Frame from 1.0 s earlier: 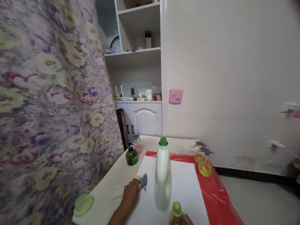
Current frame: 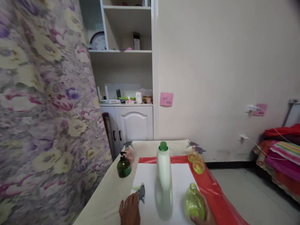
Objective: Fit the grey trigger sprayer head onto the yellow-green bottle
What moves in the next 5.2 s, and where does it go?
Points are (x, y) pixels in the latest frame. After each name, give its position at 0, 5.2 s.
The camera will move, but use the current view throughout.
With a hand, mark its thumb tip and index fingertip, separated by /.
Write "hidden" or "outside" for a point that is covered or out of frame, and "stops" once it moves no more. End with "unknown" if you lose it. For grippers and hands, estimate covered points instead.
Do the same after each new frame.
yellow-green translucent bottle: (194, 203) (179, 142)
right hand: (193, 214)/(194, 193) (189, 146)/(178, 134)

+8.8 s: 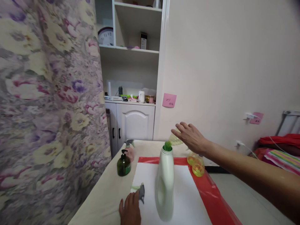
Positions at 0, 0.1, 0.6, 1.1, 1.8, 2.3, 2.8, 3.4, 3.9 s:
grey trigger sprayer head: (141, 192) (141, 192) (141, 192) (141, 192) (142, 191) (142, 191) (169, 181) (192, 208) (180, 210)
yellow-green translucent bottle: (177, 139) (176, 139) (173, 140) (175, 143) (202, 198) outside outside outside outside
left hand: (129, 207)/(138, 193) (130, 206)/(138, 193) (131, 206)/(138, 193) (131, 206)/(138, 193) (133, 204)/(139, 193) (141, 203)/(139, 194) (183, 196)/(171, 178) (203, 220)/(193, 206) (195, 224)/(184, 210)
right hand: (187, 136)/(174, 133) (185, 137)/(173, 133) (178, 142)/(168, 136) (187, 144)/(173, 137) (200, 207)/(200, 185) outside/(190, 218) outside/(192, 217) outside/(191, 215) outside/(188, 218)

